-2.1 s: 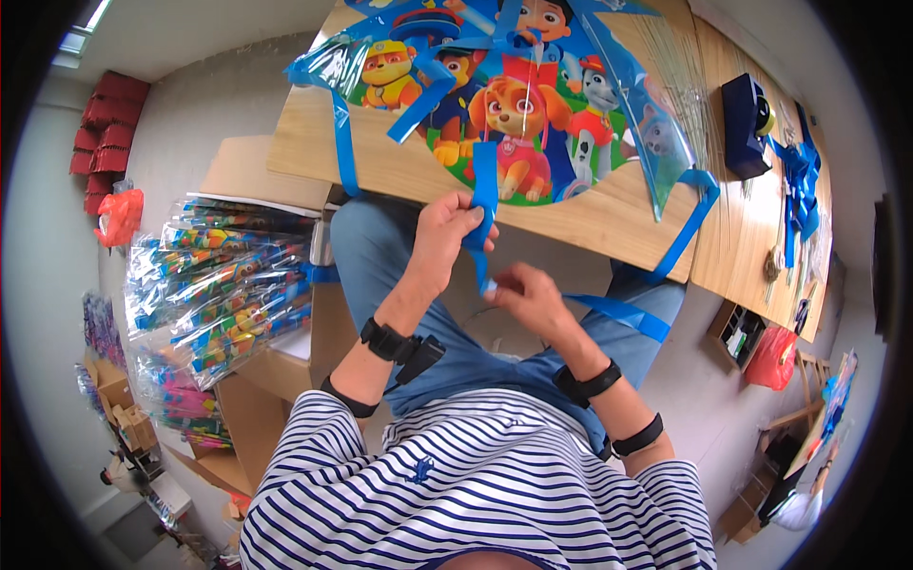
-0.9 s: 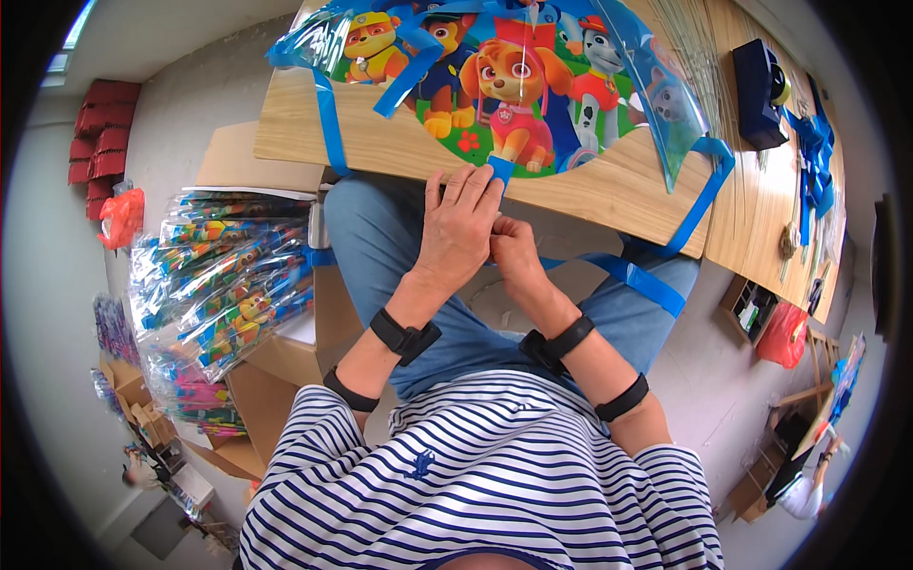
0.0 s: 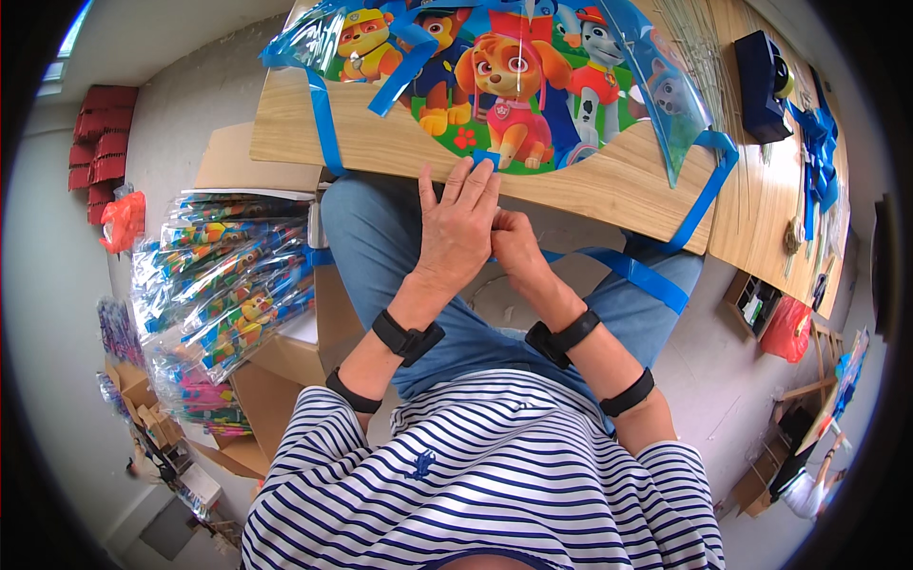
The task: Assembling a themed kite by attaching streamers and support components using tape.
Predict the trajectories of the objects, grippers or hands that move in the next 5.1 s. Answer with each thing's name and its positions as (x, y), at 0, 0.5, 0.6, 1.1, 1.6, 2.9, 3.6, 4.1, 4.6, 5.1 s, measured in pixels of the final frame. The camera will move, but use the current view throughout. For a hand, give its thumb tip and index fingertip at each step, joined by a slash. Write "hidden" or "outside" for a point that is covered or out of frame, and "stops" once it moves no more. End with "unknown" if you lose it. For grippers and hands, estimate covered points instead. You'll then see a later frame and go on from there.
right hand: (479, 238)/(465, 225) (479, 237)/(467, 228) (479, 237)/(468, 228) (481, 237)/(469, 229) (525, 167)/(531, 165) (502, 142)/(505, 138) (504, 137)/(508, 136) (505, 137)/(509, 136) (504, 139)/(508, 137) (498, 152)/(509, 141)

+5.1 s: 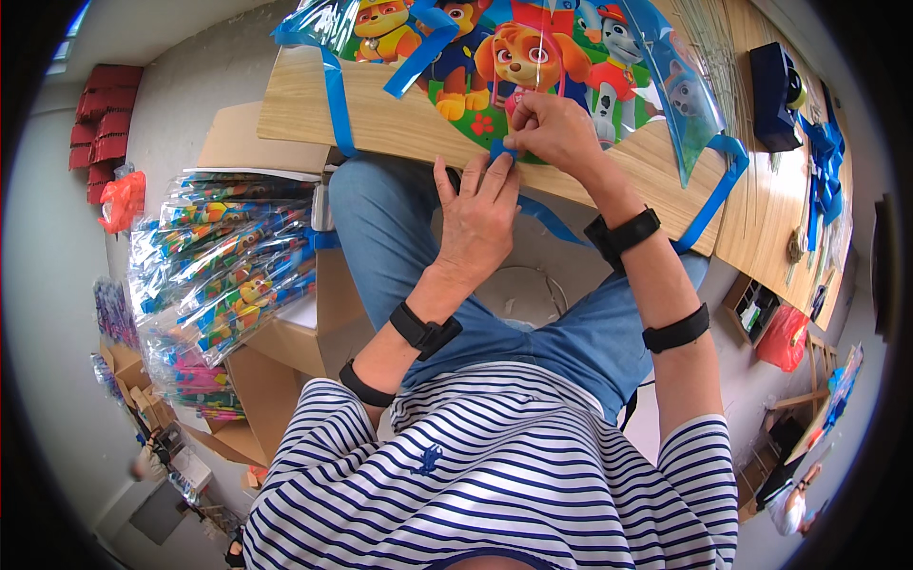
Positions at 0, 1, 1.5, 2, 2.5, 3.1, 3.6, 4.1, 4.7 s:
blue ribbon streamer: (502, 151) (535, 207) (548, 212) (547, 211) (548, 212) (547, 211) (542, 209) (505, 160) (508, 161)
piece of clear tape: hidden hidden hidden hidden (769, 150) (765, 140) (760, 132) (503, 139) (510, 142)
left hand: (512, 209)/(515, 171) (507, 212)/(508, 173) (496, 216)/(496, 175) (494, 216)/(494, 175) (493, 215)/(493, 175) (492, 216)/(493, 174) (510, 212)/(509, 173) (522, 217)/(516, 176) (524, 216)/(518, 176)
right hand: (513, 142)/(524, 131) (605, 97)/(607, 98) (788, 121)/(785, 127) (792, 129)/(789, 132) (775, 158)/(766, 155) (766, 141)/(765, 139) (758, 123)/(755, 124) (517, 138)/(523, 130) (522, 140)/(520, 131)

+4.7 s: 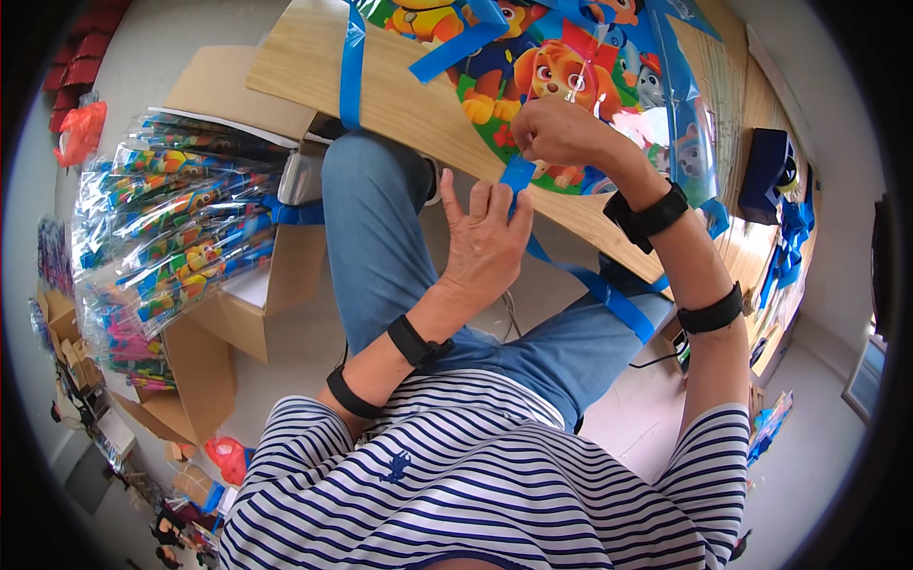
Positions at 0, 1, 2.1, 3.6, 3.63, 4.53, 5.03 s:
blue ribbon streamer: (516, 175) (519, 171) (529, 226) (538, 232) (537, 231) (537, 233) (516, 179)
piece of clear tape: hidden hidden hidden (755, 211) (756, 211) (715, 188) (531, 163)
left hand: (518, 232)/(525, 194) (515, 234)/(521, 194) (502, 230)/(517, 188) (480, 229)/(496, 186) (480, 229)/(496, 186) (503, 233)/(519, 194) (513, 251)/(515, 220)
right hand: (533, 158)/(534, 148) (533, 149)/(538, 139) (708, 151)/(710, 155) (752, 210)/(747, 207) (753, 210)/(748, 207) (714, 175)/(709, 175) (546, 157)/(551, 150)

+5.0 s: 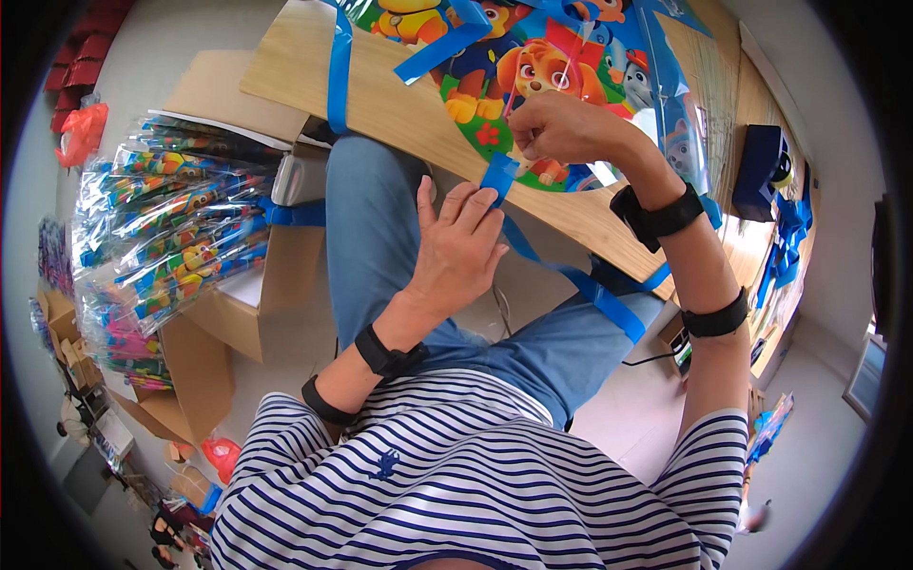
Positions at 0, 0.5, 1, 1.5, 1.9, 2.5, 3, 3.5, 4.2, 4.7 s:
right hand: (530, 155)/(534, 147) (526, 156)/(528, 149) (525, 156)/(526, 150) (522, 154)/(526, 147) (531, 125)/(541, 113) (514, 143)/(536, 144) (525, 145)/(542, 149) (521, 148)/(534, 144) stops

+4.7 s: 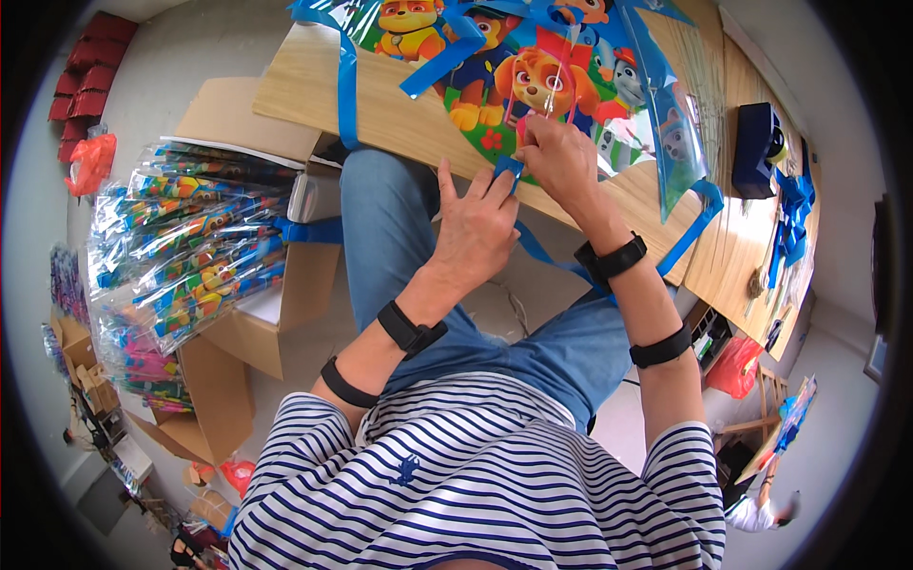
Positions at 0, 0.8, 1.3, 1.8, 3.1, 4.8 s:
blue ribbon streamer: (508, 168) (502, 186) (509, 179) (508, 178) (502, 148) (502, 148)
blue ribbon streamer: (455, 53) (455, 53) (455, 53) (455, 53) (455, 53) (501, 268)
left hand: (508, 233)/(509, 205) (511, 145)/(509, 134) (510, 152)/(508, 138) (512, 142)/(510, 131) (414, 80)/(410, 66) (250, 66)/(242, 29)
right hand: (528, 146)/(537, 143) (509, 214)/(514, 177) (507, 213)/(513, 188) (507, 213)/(512, 185) (506, 252)/(511, 243) (518, 329)/(526, 322)

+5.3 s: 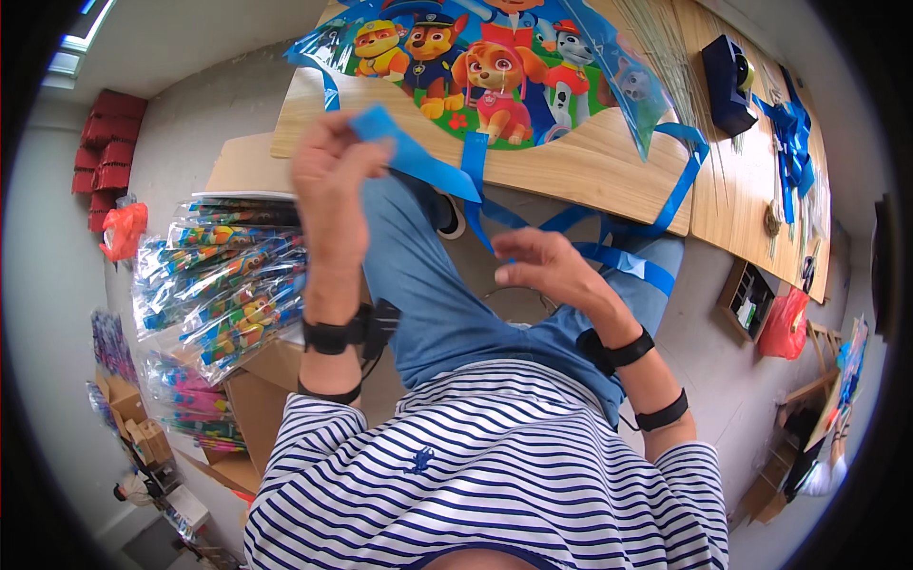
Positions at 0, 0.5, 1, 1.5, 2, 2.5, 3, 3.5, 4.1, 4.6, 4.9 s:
blue ribbon streamer: (428, 168) (486, 157) (501, 183) (506, 147) (513, 149) (511, 149) (511, 149) (511, 151) (510, 153) (510, 152) (525, 212)
left hand: (382, 142)/(369, 114) (496, 170)/(472, 149) (503, 182)/(481, 145) (508, 184)/(513, 164) (514, 187)/(520, 165) (515, 186)/(517, 164) (514, 194)/(518, 165) (514, 196)/(519, 163) (517, 205)/(521, 167) (521, 207)/(523, 163) (509, 209)/(507, 172)
right hand: (500, 283)/(497, 245) (480, 207)/(485, 187) (500, 194)/(485, 197) (508, 206)/(496, 207) (512, 205)/(499, 205) (510, 208)/(499, 208) (533, 179)/(541, 175) (519, 145)/(527, 142) (518, 146)/(526, 143) (520, 140)/(526, 137) (588, 103)/(591, 102)

